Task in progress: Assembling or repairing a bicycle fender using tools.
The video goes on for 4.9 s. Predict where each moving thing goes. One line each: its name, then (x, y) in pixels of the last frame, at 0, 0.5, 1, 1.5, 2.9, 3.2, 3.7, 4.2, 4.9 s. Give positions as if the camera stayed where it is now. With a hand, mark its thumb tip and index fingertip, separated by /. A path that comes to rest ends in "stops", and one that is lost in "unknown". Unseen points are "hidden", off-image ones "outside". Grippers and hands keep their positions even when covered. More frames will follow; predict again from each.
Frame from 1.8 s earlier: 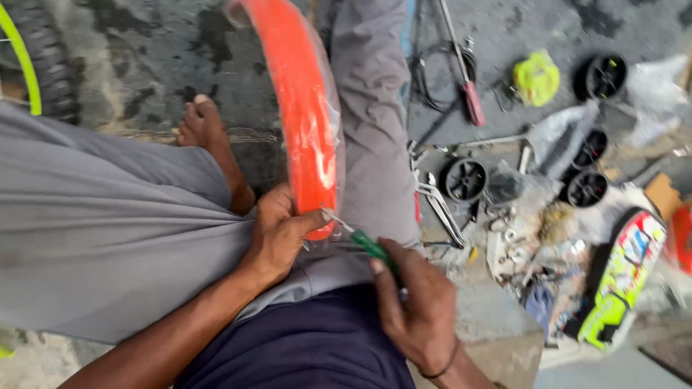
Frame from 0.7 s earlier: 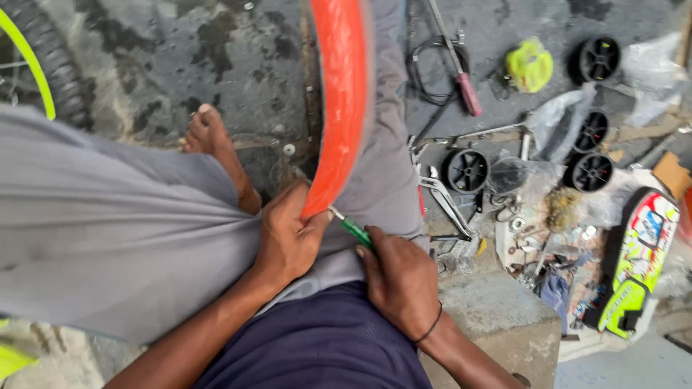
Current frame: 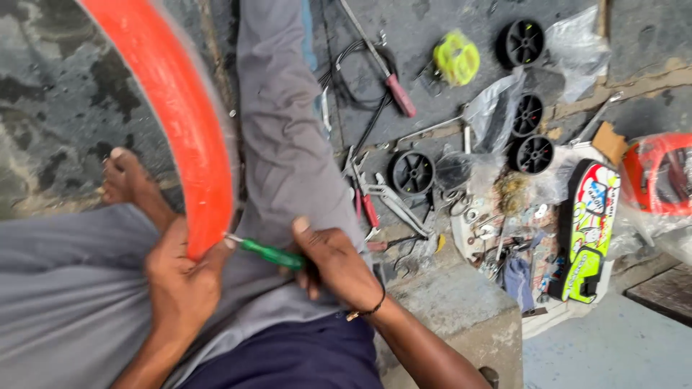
orange plastic-wrapped fender: (184, 113) (184, 49) (156, 27) (166, 76) (166, 76) (166, 76) (166, 76) (194, 52) (241, 90)
green-handled screwdriver: (265, 253) (216, 184) (214, 181) (188, 182) (188, 182) (188, 182) (202, 179) (214, 177) (265, 229)
small silver bolt: hidden hidden hidden (240, 210) (233, 222) (228, 228) (244, 203) (264, 190) (313, 197)
left hand: (227, 234)/(218, 232) (184, 168)/(177, 161) (181, 173)/(161, 152) (232, 216)/(237, 205) (206, 210)/(228, 217) (221, 209)/(227, 220) (197, 185)/(200, 186) (181, 165)/(165, 140) (237, 218)/(233, 205)
right hand: (300, 223)/(293, 269) (379, 33)/(389, 28) (428, 73)/(436, 75) (241, 220)/(237, 202) (235, 231)/(233, 224) (240, 224)/(238, 220) (243, 216)/(247, 205) (257, 194)/(255, 186) (256, 245)/(275, 244)

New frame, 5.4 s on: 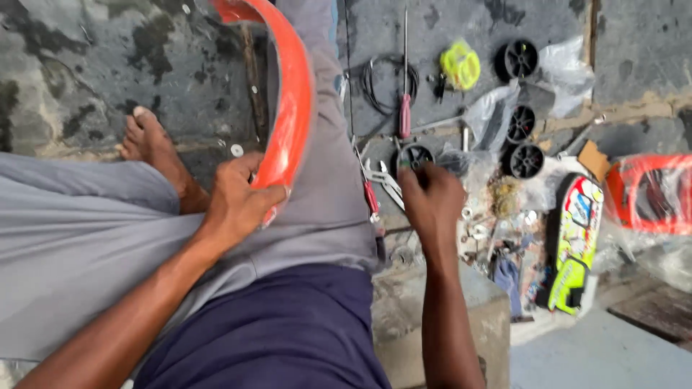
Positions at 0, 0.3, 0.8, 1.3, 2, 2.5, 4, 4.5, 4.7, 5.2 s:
orange plastic-wrapped fender: (294, 92) (313, 91) (354, 85) (344, 88) (429, 41) (429, 35) hidden hidden hidden outside
small silver bolt: (365, 178) (381, 182) (322, 215) (320, 212) hidden hidden hidden hidden hidden (4, 45)
left hand: (276, 195)/(278, 186) (285, 208)/(286, 199) (309, 216)/(313, 203) (312, 214)/(310, 203) (347, 187)/(330, 170) (359, 218)/(363, 144) outside unknown
right hand: (396, 181)/(396, 191) (390, 180)/(388, 172) (327, 221)/(328, 214) (319, 214)/(332, 208) (330, 192)/(323, 201) (332, 186)/(334, 180) (153, 121)/(161, 111) (105, 46)/(80, 15) (76, 26)/outside outside

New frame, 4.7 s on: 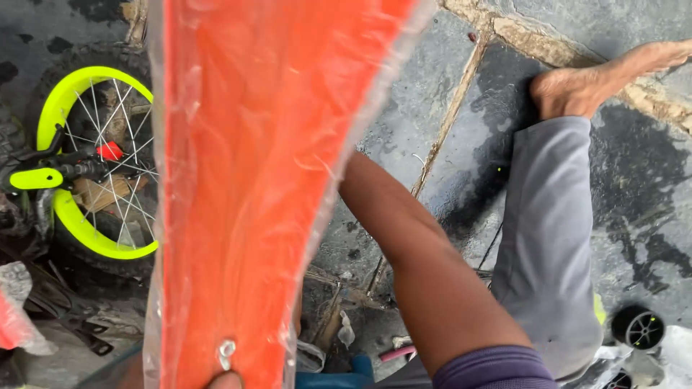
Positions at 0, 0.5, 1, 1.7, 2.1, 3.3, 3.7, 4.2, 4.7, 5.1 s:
orange plastic-wrapped fender: hidden (376, 172) (497, 279) (537, 314) (581, 329) (170, 151) (378, 209) outside outside (644, 382)
black wire fender stay: hidden hidden outside (500, 379) hidden (501, 255) stops
black wire fender stay: hidden hidden (298, 172) (298, 172) (298, 172) (279, 141) (334, 245) outside outside outside
small silver bolt: hidden (331, 295) (386, 349) (427, 388) (433, 387) (170, 212) (328, 282) outside outside outside
right hand: (308, 144)/(316, 114) (484, 253)/(484, 218) outside outside outside (297, 171)/(294, 113) (477, 368)/(514, 283) outside outside outside

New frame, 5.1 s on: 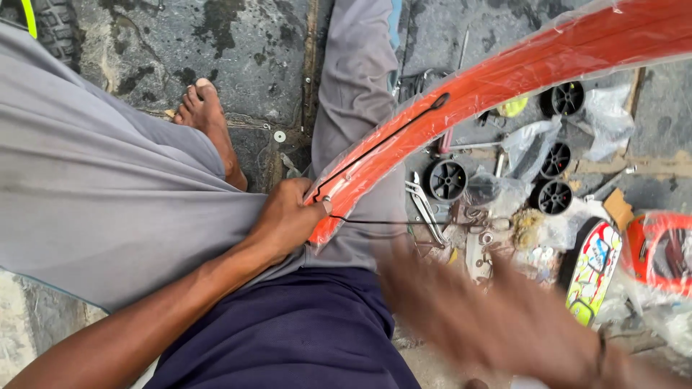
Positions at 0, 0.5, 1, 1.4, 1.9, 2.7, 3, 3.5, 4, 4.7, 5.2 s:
orange plastic-wrapped fender: (497, 78) (497, 92) (476, 93) (472, 94) (475, 91) (475, 86) (475, 88) (479, 82) (481, 86) (472, 86) (467, 89)
black wire fender stay: (389, 178) (408, 194) (392, 182) (394, 183) (392, 180) (390, 174) (390, 178) stops
left hand: (328, 203)/(325, 204) (333, 207)/(328, 208) (332, 211)/(330, 210) (332, 212)/(333, 210) (335, 210)/(327, 212) (333, 212)/(331, 214) (334, 211)/(332, 211) (333, 212)/(328, 211) (328, 214)/(328, 210) (336, 213)/(330, 211) (327, 217)/(324, 212)
right hand: (437, 278)/(401, 245) (362, 183)/(360, 169) (339, 201)/(328, 192) (333, 209)/(323, 200) (338, 210)/(332, 195) (346, 203)/(330, 193) (342, 207)/(327, 196) (340, 213)/(323, 197) (336, 216)/(321, 196) stops

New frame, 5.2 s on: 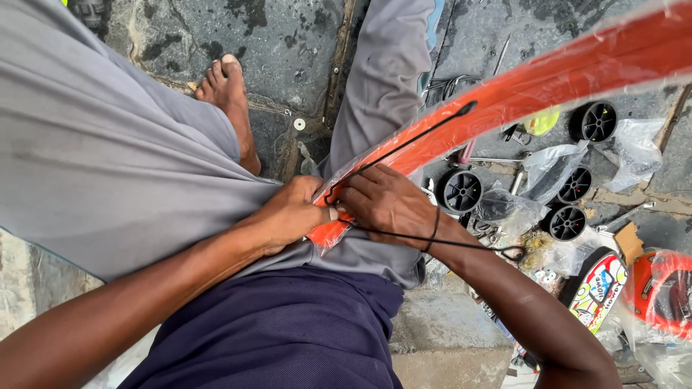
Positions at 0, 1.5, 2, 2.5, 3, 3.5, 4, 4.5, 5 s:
orange plastic-wrapped fender: (497, 100) (494, 102) (494, 100) (388, 89) (342, 99) (393, 111) (406, 89) (441, 33) (391, 144)
black wire fender stay: (411, 186) (411, 189) (411, 189) (416, 132) (390, 121) (397, 167) (364, 61) (363, 159) (361, 245)
small silver bolt: hidden hidden hidden hidden (346, 220) (332, 248) (337, 262) (341, 280) (348, 302)
left hand: (339, 216)/(336, 210) (334, 217)/(338, 212) (340, 217)/(340, 215) (362, 189)/(352, 172) (325, 114)/(327, 113) (329, 146)/(338, 144) (352, 37)/(361, 116) outside/(315, 54) (308, 315)/(330, 274)
right hand: (349, 219)/(340, 195) (363, 209)/(340, 200) (351, 216)/(343, 200) (468, 179)/(420, 202) (463, 186)/(422, 223) (425, 165)/(350, 165) (462, 57)/(422, 113) (524, 42)/(455, 79) (444, 188)/(331, 156)

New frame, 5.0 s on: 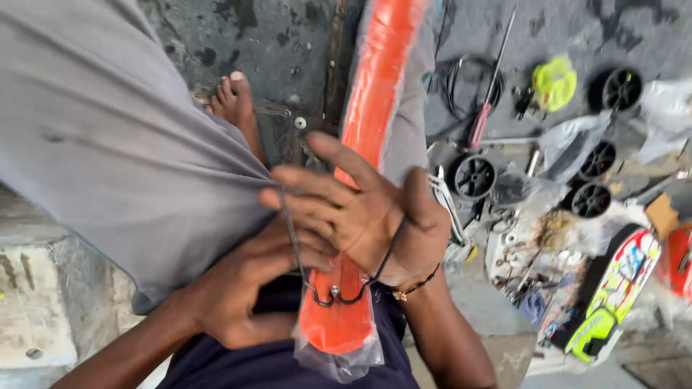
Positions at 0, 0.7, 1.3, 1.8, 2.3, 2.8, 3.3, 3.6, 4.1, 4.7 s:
orange plastic-wrapped fender: (368, 124) (338, 118) (305, 131) (252, 101) (273, 99) (279, 103) (275, 98) (281, 102) (279, 84) (274, 96)
short red-handled screwdriver: hidden hidden hidden (455, 200) (351, 234) (369, 246) (367, 248) (367, 256) (369, 243) (369, 247)
black wire fender stay: (346, 232) (360, 213) (229, 147) (263, 98) (296, 50) (302, 52) (311, 54) (310, 47) (315, 40) (297, 45)
left hand: (296, 308)/(317, 265) (323, 306)/(331, 268) (295, 255)/(294, 234) (297, 160)/(285, 143) (314, 170)/(312, 146) (323, 165)/(317, 140) (320, 167)/(315, 157) (321, 164)/(316, 156) (321, 162)/(318, 144) (326, 161)/(324, 135)
right hand: (425, 165)/(310, 144) (413, 217)/(330, 147) (453, 168)/(447, 158) (443, 209)/(446, 201) (354, 259)/(359, 227) (357, 259)/(360, 255) (378, 236)/(361, 237) (367, 244)/(363, 235) (381, 231)/(357, 236) (373, 239)/(358, 242)

